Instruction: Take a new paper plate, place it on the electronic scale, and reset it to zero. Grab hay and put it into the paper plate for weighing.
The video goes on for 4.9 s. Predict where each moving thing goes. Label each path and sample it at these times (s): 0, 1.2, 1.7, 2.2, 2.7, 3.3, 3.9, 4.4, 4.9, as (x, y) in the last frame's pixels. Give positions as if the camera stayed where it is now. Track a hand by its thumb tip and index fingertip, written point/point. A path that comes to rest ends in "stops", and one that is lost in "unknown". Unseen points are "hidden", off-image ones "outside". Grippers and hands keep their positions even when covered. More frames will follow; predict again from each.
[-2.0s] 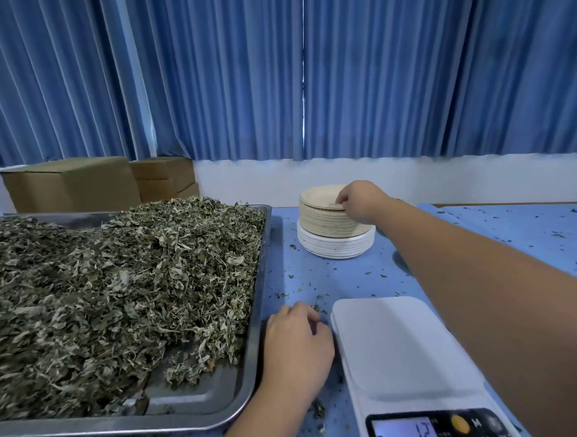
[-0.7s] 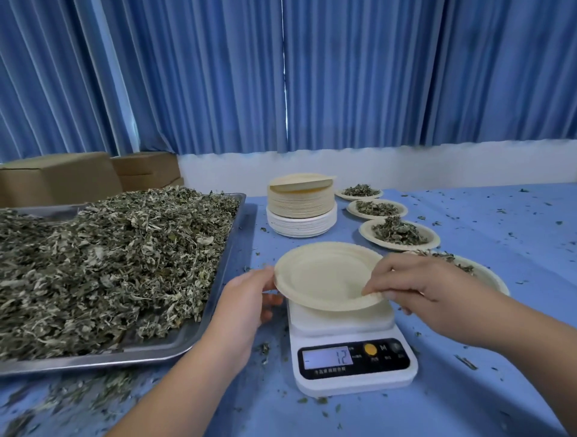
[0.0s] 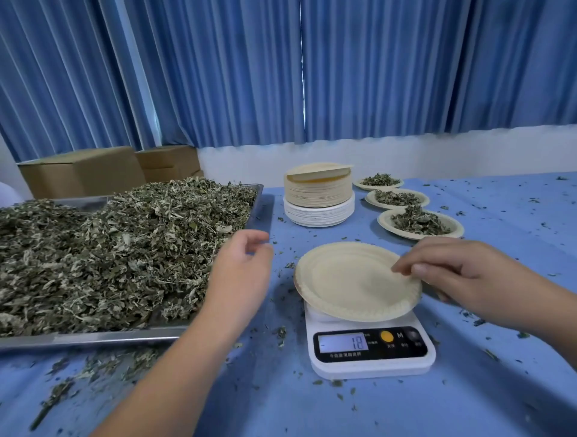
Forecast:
handful of dried hay: hidden hidden hidden (205, 300) (246, 256) (373, 291) stops
left hand: (263, 243)/(267, 232) (251, 256)/(231, 277) (255, 273)/(225, 296) (235, 287)/(211, 312) (259, 217)/(246, 249) (399, 247)/(386, 245) (246, 242)/(234, 247) (215, 266)/(191, 268) (211, 297)/(206, 284)
right hand: (408, 266)/(395, 278) (423, 250)/(411, 261) (424, 251)/(414, 262) (425, 251)/(416, 265) (423, 250)/(415, 264) (423, 251)/(416, 264) stops

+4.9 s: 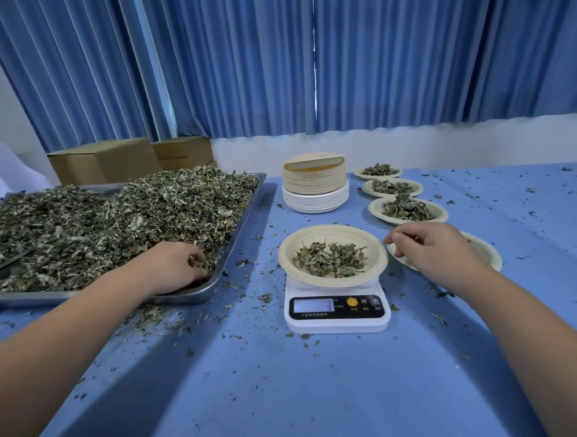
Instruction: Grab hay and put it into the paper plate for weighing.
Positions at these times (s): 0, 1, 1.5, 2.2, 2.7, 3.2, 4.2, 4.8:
handful of dried hay: (200, 262) (189, 226) (312, 190) (331, 249) hidden hidden hidden hidden
pinch of dried hay: hidden hidden hidden hidden hidden hidden (207, 267) (214, 235)
left hand: (209, 269)/(206, 258) (190, 221)/(203, 216) (311, 181)/(326, 181) (239, 218)/(235, 221) (226, 245)/(216, 258) (231, 249)/(217, 263) (206, 263)/(220, 258) (206, 228)/(226, 223)

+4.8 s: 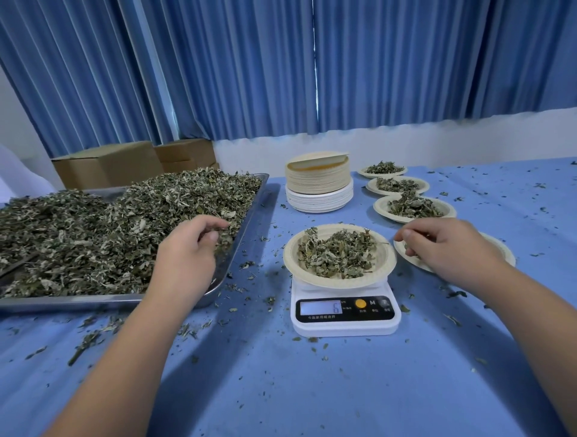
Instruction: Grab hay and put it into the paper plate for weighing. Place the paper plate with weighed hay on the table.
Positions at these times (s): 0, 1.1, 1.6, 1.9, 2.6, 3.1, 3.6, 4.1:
beige paper plate: (340, 256) (340, 256) (340, 256) (340, 256) (346, 207) (346, 143) (338, 104) (330, 146)
left hand: (209, 230)/(229, 225) (248, 223)/(245, 218) (282, 229)/(285, 222) (289, 232)/(285, 228) (293, 201)/(309, 194) (309, 137)/(313, 132) (304, 98)/(307, 103) (302, 126)/(305, 127)
right hand: (407, 230)/(394, 242) (399, 233)/(387, 245) (400, 234)/(387, 241) (398, 238)/(388, 236) (392, 201)/(388, 197) (382, 138)/(378, 132) (367, 111)/(367, 108) (347, 154)/(346, 152)

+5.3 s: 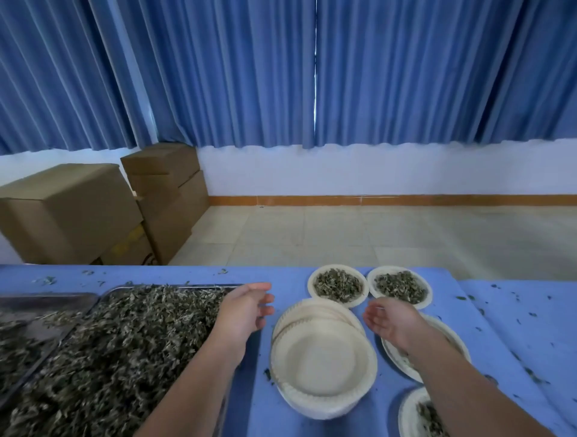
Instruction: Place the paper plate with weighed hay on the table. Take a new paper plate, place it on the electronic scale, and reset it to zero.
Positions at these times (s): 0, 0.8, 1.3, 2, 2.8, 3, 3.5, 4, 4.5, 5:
beige paper plate: (323, 359) (323, 359) (314, 358) outside outside outside stops
left hand: (261, 294)/(271, 288) outside outside outside outside outside outside outside outside outside
right hand: (370, 305)/(368, 307) outside (348, 399)/(340, 418) outside outside outside outside outside outside outside

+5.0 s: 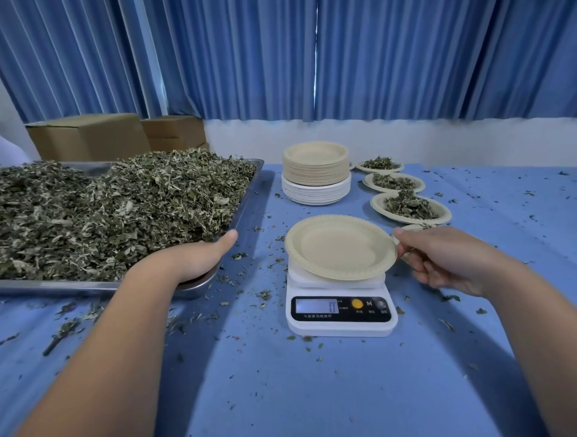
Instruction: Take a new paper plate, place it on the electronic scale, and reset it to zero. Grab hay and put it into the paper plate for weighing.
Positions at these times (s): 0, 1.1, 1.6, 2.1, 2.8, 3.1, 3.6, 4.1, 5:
handful of dried hay: hidden (190, 263) (300, 193) (341, 245) stops
left hand: (239, 228)/(227, 257) (222, 232)/(215, 242) (318, 150)/(302, 186) (361, 200)/(353, 203) (273, 257)/(279, 258) (269, 259)/(271, 263) (303, 209)/(305, 207) (208, 230)/(203, 197) (211, 223)/(213, 218)
right hand: (391, 232)/(397, 257) (398, 228)/(399, 252) (398, 227)/(397, 248) (400, 225)/(398, 245) (400, 225)/(399, 246) (400, 226)/(399, 246) (398, 227)/(397, 246) (395, 225)/(395, 245) (403, 221)/(408, 243)

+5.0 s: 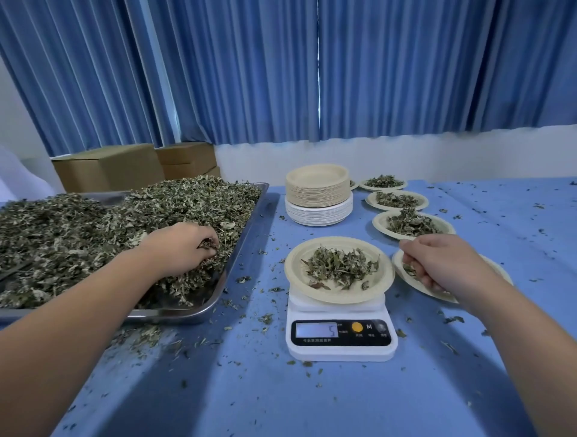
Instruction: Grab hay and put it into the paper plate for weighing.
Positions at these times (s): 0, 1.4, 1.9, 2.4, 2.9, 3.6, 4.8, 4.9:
handful of dried hay: (204, 250) (301, 207) (339, 256) hidden hidden hidden hidden hidden
left hand: (215, 248)/(218, 243) (307, 181)/(319, 186) (348, 218)/(354, 205) (314, 196)/(336, 200) (275, 234)/(283, 248) (302, 246)/(308, 230) (330, 240)/(338, 231) (321, 231)/(336, 224)

